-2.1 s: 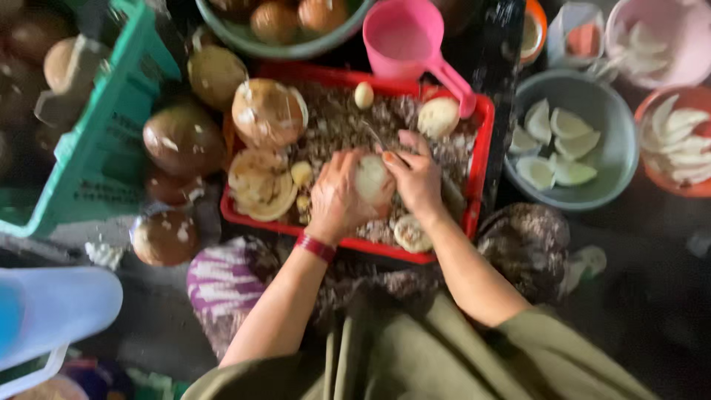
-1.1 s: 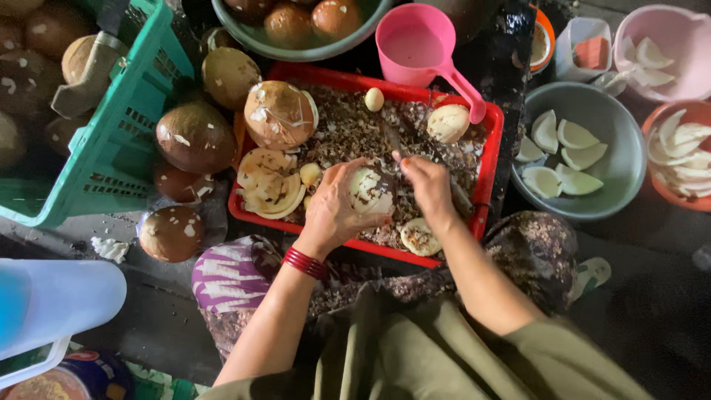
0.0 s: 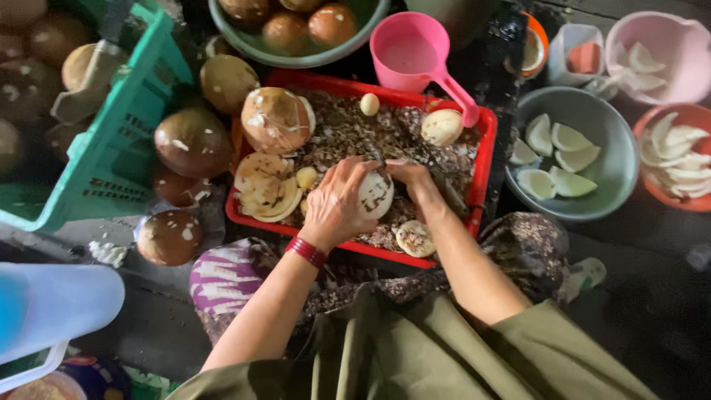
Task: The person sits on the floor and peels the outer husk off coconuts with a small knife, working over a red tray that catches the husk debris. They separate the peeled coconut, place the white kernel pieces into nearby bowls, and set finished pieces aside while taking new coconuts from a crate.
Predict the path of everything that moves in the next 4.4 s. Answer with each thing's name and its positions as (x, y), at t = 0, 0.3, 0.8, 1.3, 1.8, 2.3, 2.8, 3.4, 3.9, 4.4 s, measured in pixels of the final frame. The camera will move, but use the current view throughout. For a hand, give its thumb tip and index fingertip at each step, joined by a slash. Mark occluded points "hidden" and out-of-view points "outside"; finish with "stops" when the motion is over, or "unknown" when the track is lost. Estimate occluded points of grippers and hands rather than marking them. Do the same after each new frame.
peeled white coconut kernel: (371, 194) (363, 186) (370, 173) (374, 178) (361, 172) (380, 172) (376, 174) (362, 171) (368, 170) (354, 176)
small peeling knife: (386, 163) (366, 168) (387, 143) (402, 134) (363, 148) (390, 136) (386, 139) (367, 150) (379, 138) (338, 156)
left hand: (372, 220)/(375, 163) (387, 193)/(363, 152) (379, 201)/(369, 141) (392, 200)/(370, 134) (387, 186)/(357, 146) (389, 200)/(373, 133) (391, 192)/(371, 134) (383, 175)/(364, 128) (385, 194)/(369, 137) (381, 175)/(370, 135)
right hand: (391, 161)/(380, 161) (387, 178)/(384, 173) (379, 145)/(370, 151) (409, 152)/(399, 146) (384, 158)/(382, 147) (399, 145)/(387, 148) (389, 152)/(381, 152) (389, 165)/(386, 162) (385, 151)/(380, 152) (368, 165)/(367, 148)

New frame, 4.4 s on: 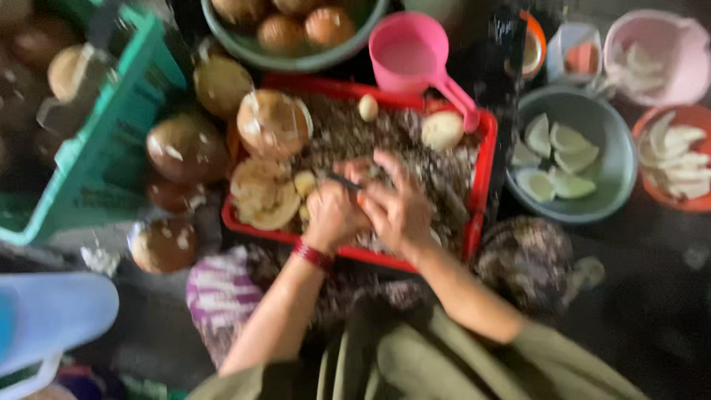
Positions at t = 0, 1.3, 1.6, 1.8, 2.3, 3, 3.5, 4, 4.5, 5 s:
small peeling knife: (342, 181) (356, 189) (378, 171) (382, 161) (398, 147) (375, 169) (389, 149) (377, 171) (374, 159) (362, 182)
left hand: (384, 199)/(372, 162) (379, 198)/(368, 160) (379, 206)/(365, 162) (381, 224)/(364, 169) (388, 224)/(363, 161) (380, 225)/(363, 169) (377, 223)/(366, 170) (383, 220)/(359, 171) (386, 229)/(365, 168) (381, 221)/(358, 174)
right hand: (371, 189)/(369, 173) (381, 186)/(382, 182) (384, 183)/(382, 177) (377, 171)/(375, 164) (402, 169)/(395, 161) (377, 178)/(372, 167) (397, 161)/(388, 153) (373, 180)/(368, 168) (392, 182)/(381, 173) (373, 190)/(372, 183)

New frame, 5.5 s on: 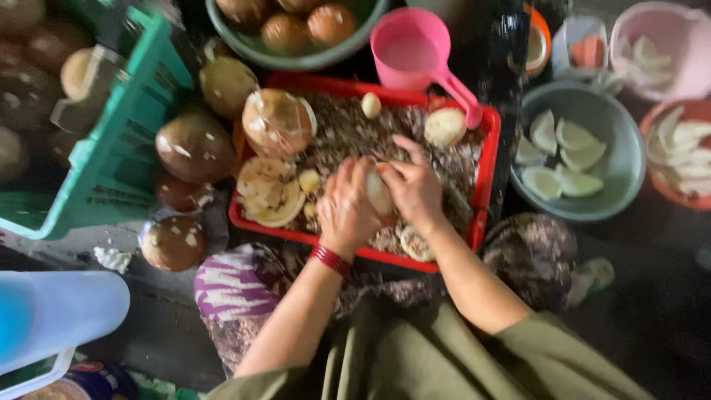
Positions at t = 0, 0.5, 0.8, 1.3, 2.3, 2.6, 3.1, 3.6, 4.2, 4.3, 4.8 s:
small peeling knife: (380, 159) (383, 162) (387, 156) (394, 147) (410, 146) (403, 145) (402, 147) (384, 161) (361, 180) (357, 184) (412, 140)
left hand: (387, 217)/(369, 164) (389, 212)/(366, 163) (389, 205)/(363, 164) (390, 220)/(356, 159) (371, 209)/(338, 153) (392, 216)/(352, 159) (393, 210)/(368, 157) (400, 205)/(362, 154) (399, 219)/(366, 155) (397, 198)/(372, 151) (383, 195)/(339, 165)
right hand: (386, 174)/(383, 160) (384, 169)/(386, 167) (382, 176)/(389, 169) (405, 169)/(400, 165) (415, 164)/(401, 155) (411, 165)/(399, 161) (402, 174)/(397, 170) (385, 174)/(389, 170) (396, 179)/(397, 171) (382, 189)/(382, 173) (412, 163)/(416, 153)

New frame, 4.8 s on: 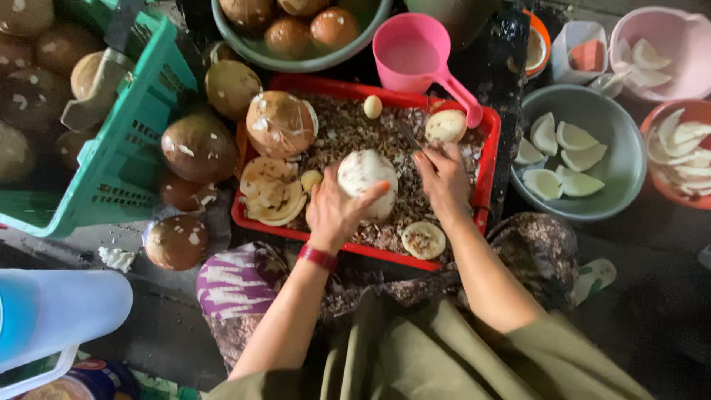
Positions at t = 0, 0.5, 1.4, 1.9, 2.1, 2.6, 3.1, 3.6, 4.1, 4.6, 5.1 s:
peeled white coconut kernel: (368, 182) (366, 188) (374, 184) (379, 178) (381, 176) (384, 168) (368, 183) (402, 160) (354, 164) (320, 155) (293, 155)
broad broken coconut piece: hidden hidden hidden hidden hidden hidden (425, 171) (442, 139) (417, 142) stops
smaller broken coconut piece: hidden hidden hidden hidden hidden hidden hidden hidden (439, 197) (349, 117) (349, 117)
small yellow coconut sprout ball: hidden hidden hidden (378, 188) (379, 185) (282, 178) (168, 171) stops
left hand: (381, 192)/(338, 162) (381, 216)/(352, 156) (366, 196)/(355, 161) (359, 185)/(359, 153) (356, 180)/(361, 151) (358, 162)/(361, 136) (348, 187)/(354, 152) (383, 160)/(372, 142) (348, 174)/(343, 141) (279, 160)/(303, 136) (236, 170)/(269, 136)
right hand: (410, 160)/(415, 150) (401, 175)/(391, 166) (391, 186)/(370, 155) (403, 175)/(375, 150) (406, 172)/(377, 149) (402, 166)/(377, 145) (432, 174)/(424, 150) (411, 171)/(411, 146) (442, 203)/(423, 170) (455, 186)/(451, 166) (454, 137)/(461, 118)

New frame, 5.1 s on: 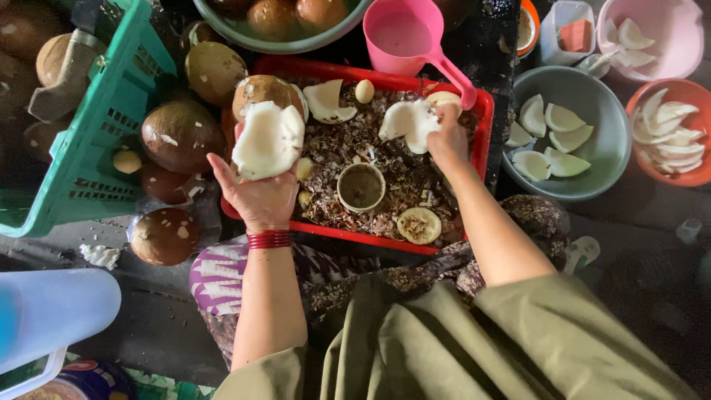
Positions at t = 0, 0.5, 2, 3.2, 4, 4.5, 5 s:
peeled white coconut kernel: (268, 141) (309, 138) (264, 148) (274, 157) (307, 150) (311, 150) (316, 149)
small peeling knife: hidden hidden (402, 141) (402, 123) (398, 118) stops
large knife with pale handle: (76, 62) (76, 62) (76, 62) (76, 62) (76, 62) (83, 31) (315, 74)
left hand: (205, 158)/(240, 120) (264, 146)/(290, 116) (251, 153)/(245, 134) (263, 160)/(249, 141) (300, 150)/(295, 138) (309, 148)/(312, 137) (285, 143)/(315, 127)
right hand: (433, 121)/(439, 101) (430, 162)/(433, 119) (402, 180)/(404, 153) (400, 169)/(404, 147) (376, 83)/(364, 84) outside (329, 54)/(327, 50)

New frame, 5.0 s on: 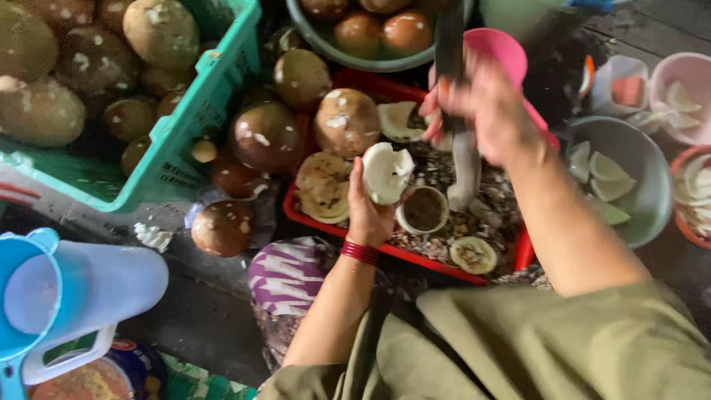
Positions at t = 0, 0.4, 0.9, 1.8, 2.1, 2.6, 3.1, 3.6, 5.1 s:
peeled white coconut kernel: (386, 172) (441, 163) (434, 147) (441, 147) (466, 78) (487, 75) stops
large knife with pale handle: (455, 117) (536, 199) (509, 206) (507, 203) (546, 150) (535, 151) (523, 155) (486, 174) (515, 187)
broad broken coconut piece: (457, 142) (457, 142) (457, 142) (457, 142) (457, 142) (462, 151) (464, 152) (430, 142) (441, 154)
left hand: (357, 162)/(385, 150) (431, 160)/(424, 137) (421, 141)/(425, 118) (418, 135)/(432, 120) (441, 41)/(467, 46) (437, 151)/(446, 130) (448, 128)/(451, 118) (433, 159)/(411, 122) (431, 150)/(431, 129)
right hand: (443, 91)/(438, 86) (473, 176)/(466, 158) (458, 179)/(450, 178) (451, 176)/(452, 178) (511, 124)/(513, 137) (502, 133)/(502, 146) (492, 139)/(491, 154) (448, 154)/(454, 164) (443, 174)/(453, 180)

